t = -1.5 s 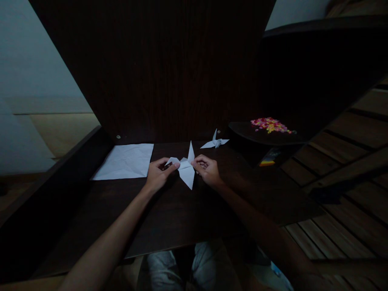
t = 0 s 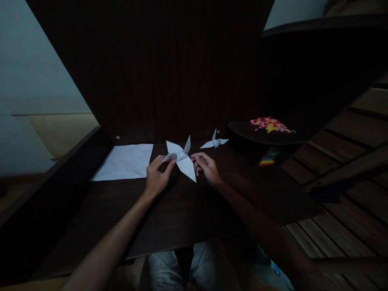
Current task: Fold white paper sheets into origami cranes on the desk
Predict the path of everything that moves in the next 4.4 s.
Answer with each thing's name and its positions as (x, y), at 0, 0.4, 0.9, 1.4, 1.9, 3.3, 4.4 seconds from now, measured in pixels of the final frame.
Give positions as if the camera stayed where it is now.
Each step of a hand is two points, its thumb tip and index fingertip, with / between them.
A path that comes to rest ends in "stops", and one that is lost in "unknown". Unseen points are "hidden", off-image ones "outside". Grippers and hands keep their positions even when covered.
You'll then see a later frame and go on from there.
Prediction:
white origami crane: (182, 158) (186, 158) (181, 167) (181, 167) (181, 165) (193, 146) (195, 143)
left hand: (175, 162)/(175, 163) (173, 163)/(173, 158) (176, 161)/(176, 162) (174, 159)/(174, 160) (174, 160)/(171, 168) (168, 156)/(176, 163) (173, 159)/(177, 166)
right hand: (194, 158)/(191, 159) (191, 163)/(191, 165) (188, 173)/(188, 174) (190, 172)/(189, 173) (189, 167)/(189, 170) (200, 146)/(200, 151) (198, 144)/(200, 148)

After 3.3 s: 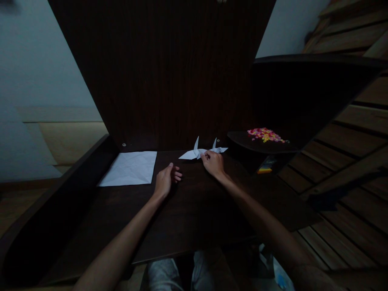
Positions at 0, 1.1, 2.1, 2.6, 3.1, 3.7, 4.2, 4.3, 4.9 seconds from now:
left hand: (173, 163)/(179, 170) (177, 166)/(181, 172) (178, 168)/(181, 173) (172, 168)/(173, 171) (155, 170)/(150, 170) stops
right hand: (202, 154)/(202, 159) (199, 152)/(202, 155) (198, 155)/(201, 157) (197, 157)/(198, 158) (200, 168)/(201, 173) (205, 159)/(206, 159) (204, 156)/(204, 154) stops

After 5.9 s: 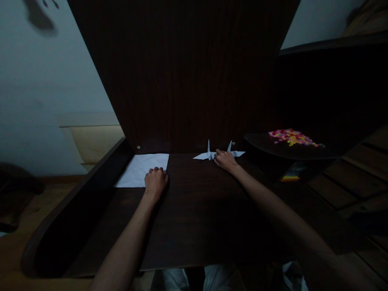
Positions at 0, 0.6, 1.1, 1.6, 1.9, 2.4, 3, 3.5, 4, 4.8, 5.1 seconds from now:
white square paper sheet: (142, 170) (142, 170) (142, 170) (142, 170) (142, 170) (142, 170) (143, 169) (166, 164) (205, 163) (210, 162) (207, 166)
stack of white paper: (142, 171) (142, 171) (142, 171) (142, 171) (142, 171) (142, 171) (142, 171) (151, 171) (162, 172) (148, 169) (143, 170)
left hand: (165, 173)/(162, 174) (165, 173)/(162, 174) (165, 173)/(162, 174) (164, 172)/(161, 174) (165, 171)/(160, 173) (164, 170)/(160, 173) (163, 170)/(159, 172) (183, 176)/(183, 175) (193, 177)/(189, 180) (172, 174)/(169, 168) (167, 172)/(163, 168)
right hand: (215, 159)/(216, 158) (216, 160)/(217, 159) (221, 160)/(221, 159) (218, 166)/(219, 167) (213, 174)/(215, 177) (209, 172)/(210, 176) (209, 173)/(210, 178) (200, 176)/(193, 171) (211, 167)/(208, 166) (224, 165)/(223, 163) (222, 167)/(222, 163)

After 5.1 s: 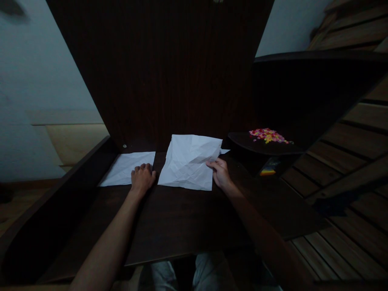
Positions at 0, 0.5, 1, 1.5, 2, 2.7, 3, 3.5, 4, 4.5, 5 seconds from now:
white square paper sheet: (190, 162) (184, 174) (181, 170) (178, 164) (183, 163) (188, 176) (190, 187) (183, 181) (180, 171) (181, 175) (191, 177)
left hand: (154, 171)/(151, 167) (160, 161)/(167, 164) (166, 168)/(164, 165) (158, 160)/(153, 161) (158, 164)/(156, 159) (161, 172)/(156, 172) (172, 187)/(178, 174) (180, 179)/(181, 175) (175, 171)/(175, 169) (174, 172)/(176, 166) (188, 183)/(187, 172)
right hand: (207, 164)/(206, 160) (201, 168)/(200, 164) (200, 166)/(198, 162) (201, 166)/(201, 165) (208, 161)/(209, 159) (215, 157)/(213, 157) (200, 166)/(206, 152) (189, 177)/(189, 166) (193, 172)/(194, 168) (201, 164)/(200, 157) (189, 170)/(186, 168)

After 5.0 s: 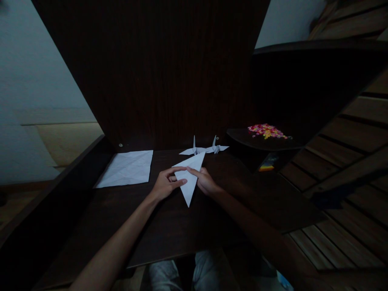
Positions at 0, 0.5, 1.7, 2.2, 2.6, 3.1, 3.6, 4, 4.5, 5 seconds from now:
white square paper sheet: (190, 175) (191, 179) (175, 161) (185, 173) (192, 176) (182, 166) (184, 170) (186, 174) (189, 173) (188, 170)
left hand: (187, 182)/(186, 170) (189, 186)/(186, 166) (168, 163)/(168, 163) (180, 175)/(182, 173) (175, 176)/(181, 172) (176, 171)/(172, 159) (189, 179)/(189, 178) (191, 186)/(190, 184) (191, 184)/(183, 165) (190, 184)/(185, 166)
right hand: (187, 168)/(185, 166) (204, 153)/(196, 155) (186, 180)/(186, 175) (189, 173)/(187, 168) (194, 169)/(190, 170) (191, 170)/(193, 161) (184, 173)/(186, 178) (189, 166)/(194, 180) (200, 158)/(200, 173) (187, 169)/(189, 174)

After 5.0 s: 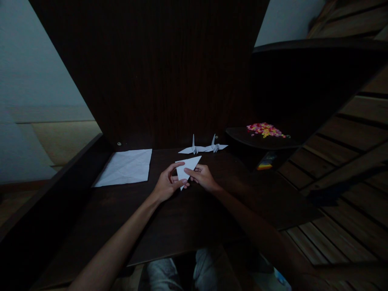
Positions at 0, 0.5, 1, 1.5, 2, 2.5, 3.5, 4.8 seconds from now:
white square paper sheet: (187, 168) (188, 171) (190, 172) (188, 168) (190, 171) (190, 170) (192, 162) (179, 161)
left hand: (189, 182)/(185, 165) (189, 185)/(186, 165) (191, 190)/(189, 164) (189, 186)/(184, 157) (191, 192)/(188, 159) (191, 192)/(187, 159) (189, 178)/(184, 184) (178, 168)/(170, 156)
right hand: (186, 168)/(188, 173) (195, 159)/(199, 174) (202, 154)/(203, 169) (187, 169)/(188, 171) (200, 155)/(202, 167) (203, 153)/(200, 162) (201, 154)/(201, 165) (191, 167)/(191, 163)

